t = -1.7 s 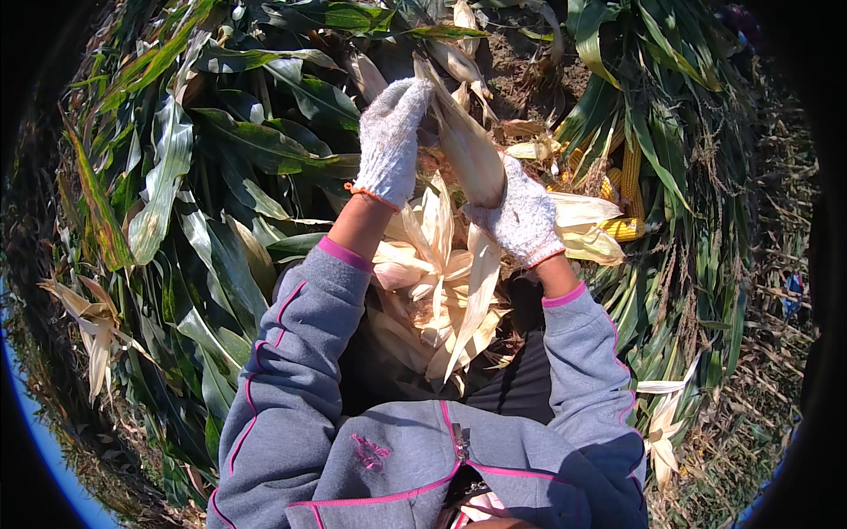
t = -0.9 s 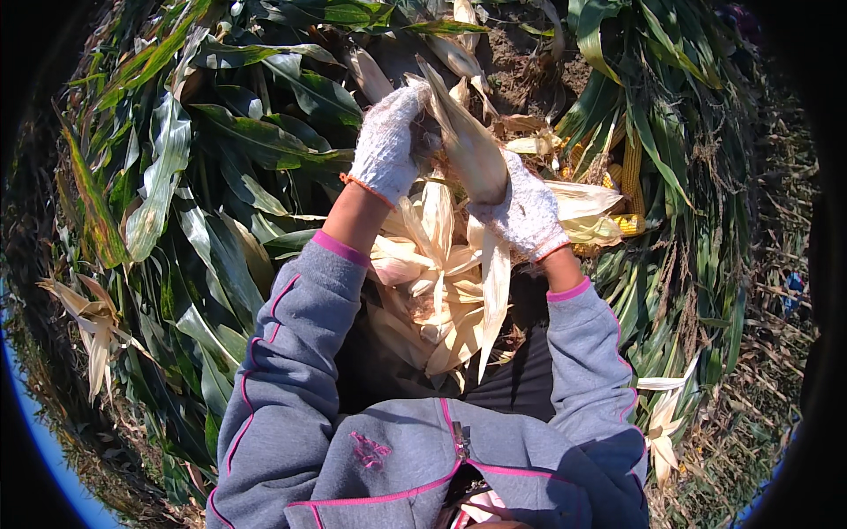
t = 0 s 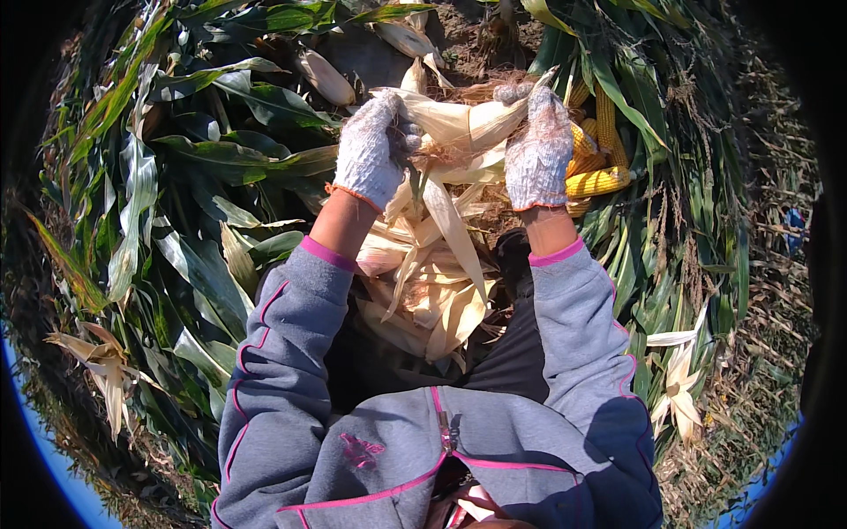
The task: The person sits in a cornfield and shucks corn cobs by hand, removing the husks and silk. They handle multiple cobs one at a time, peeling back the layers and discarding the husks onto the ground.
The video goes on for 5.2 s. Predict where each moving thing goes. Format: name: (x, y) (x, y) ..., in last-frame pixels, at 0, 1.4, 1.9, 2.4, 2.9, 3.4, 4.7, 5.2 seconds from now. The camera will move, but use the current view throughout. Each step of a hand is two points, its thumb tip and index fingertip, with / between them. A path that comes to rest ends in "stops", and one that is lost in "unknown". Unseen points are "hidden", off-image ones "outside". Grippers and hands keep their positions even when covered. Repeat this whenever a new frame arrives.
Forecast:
ear of corn with pale husk: (479, 127) (477, 132) (430, 114) (422, 104) (452, 127) (455, 126) (436, 139) (342, 99)
left hand: (389, 98)/(397, 106) (475, 183)/(446, 111) (445, 142)/(429, 86) (448, 125)/(421, 83) (472, 168)/(451, 125) (469, 171)/(450, 126) (420, 107)/(436, 100) (241, 69)/(269, 57)
right hand: (534, 94)/(518, 87) (543, 88)/(519, 86) (474, 121)/(473, 83) (430, 167)/(436, 116) (472, 109)/(477, 97) (485, 105)/(480, 102) (495, 115)/(482, 106) (564, 112)/(550, 105)

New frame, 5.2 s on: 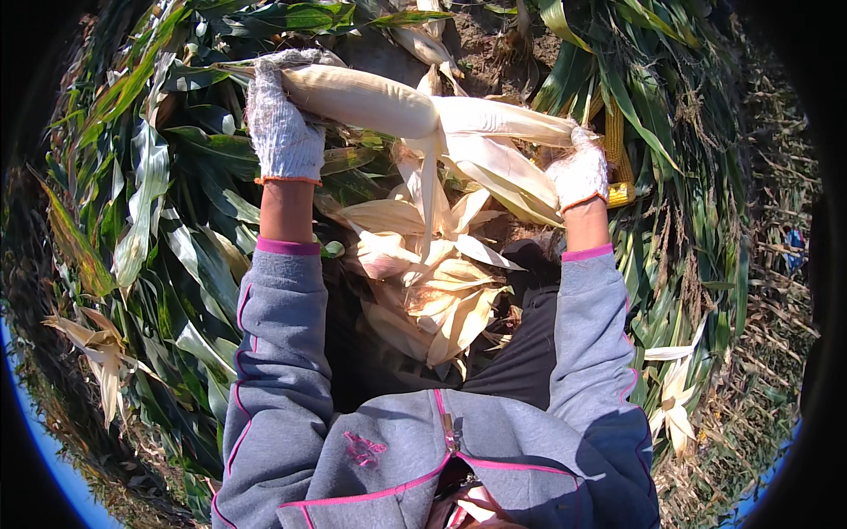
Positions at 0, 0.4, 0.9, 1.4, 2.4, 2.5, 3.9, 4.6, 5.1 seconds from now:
ear of corn with pale husk: (363, 102) (392, 128) (441, 115) (439, 125) (440, 137) (446, 136) (541, 131) (430, 274) (428, 331)
left hand: (265, 64)/(294, 54) (366, 71)/(381, 74) (423, 89)/(426, 69) (410, 91)/(414, 88) (418, 107)/(425, 108) (424, 109)/(431, 111) (339, 95)/(341, 94) (421, 217)/(447, 219) (432, 370)/(454, 312)
right hand: (576, 126)/(563, 120) (464, 133)/(476, 107) (419, 166)/(453, 123) (419, 173)/(453, 138) (454, 126)/(474, 94) (462, 121)/(475, 97) (643, 126)/(619, 114) (510, 231)/(485, 245) (593, 240)/(569, 216)

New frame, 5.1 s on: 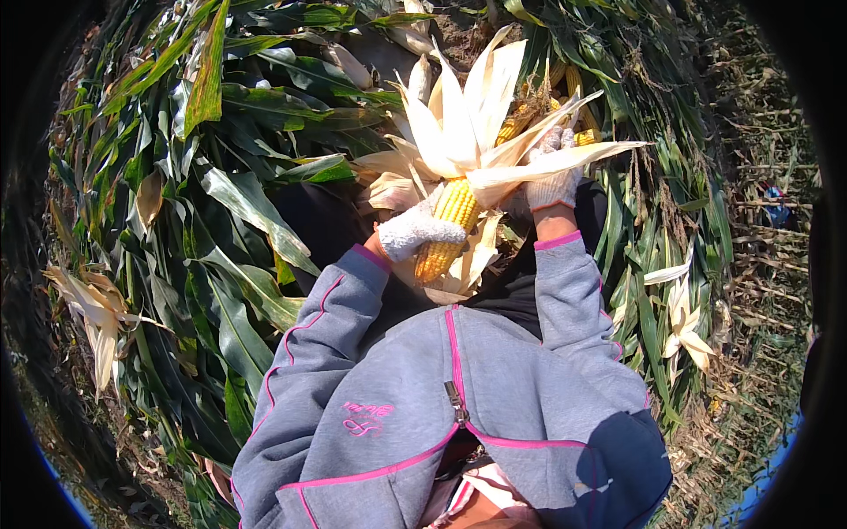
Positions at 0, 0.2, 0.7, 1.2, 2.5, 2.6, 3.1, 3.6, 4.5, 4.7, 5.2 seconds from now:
ear of corn with pale husk: (450, 218) (458, 231) (433, 194) (431, 213) (442, 219) (464, 203) (449, 218) (437, 239) (436, 212) (441, 208) (485, 196)
left hand: (462, 236)/(470, 196) (461, 261)/(462, 210) (457, 222)/(439, 189) (428, 214)/(426, 197) (417, 171)/(432, 167) (461, 195)/(463, 178) (437, 169)/(443, 172) (427, 190)/(429, 187) (400, 167)/(431, 167) (403, 149)/(433, 153) (481, 128)/(481, 118)
right hand: (565, 129)/(544, 119) (598, 107)/(576, 96) (455, 228)/(488, 185) (430, 259)/(424, 239) (447, 253)/(437, 241) (471, 227)/(457, 225) (479, 231)/(493, 207) (602, 432)/(612, 423) (432, 258)/(462, 220) (441, 256)/(465, 222) (464, 242)/(496, 211)

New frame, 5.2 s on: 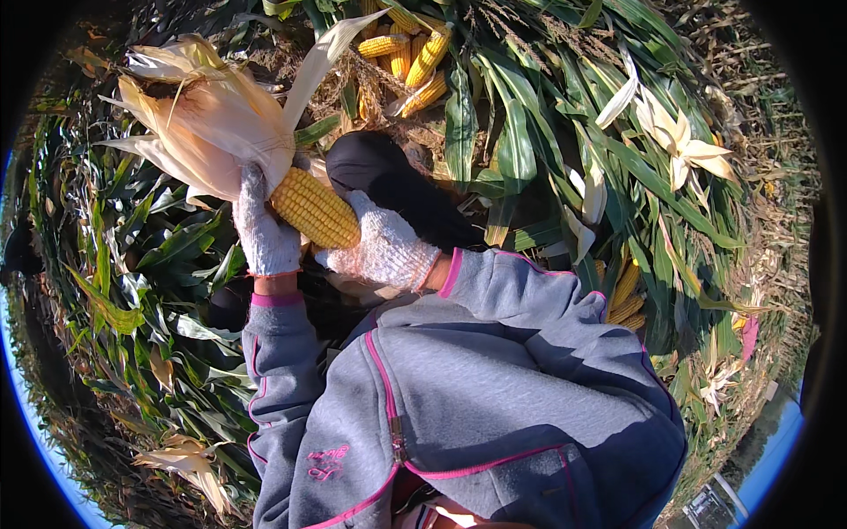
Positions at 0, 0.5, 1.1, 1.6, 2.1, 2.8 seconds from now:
ear of corn with pale husk: (312, 208) (409, 179) (484, 99) outside (358, 96) (373, 112)
left hand: (250, 173)/(263, 153) (378, 154)/(374, 132) (409, 184)/(402, 166) (369, 159)/(369, 148) (375, 155)/(366, 148) (380, 154)/(371, 147)
right hand: (325, 259)/(344, 203) (401, 223)/(426, 176) (479, 118)/(479, 109) (334, 1)/outside (350, 107)/(365, 102) (360, 118)/(374, 118)

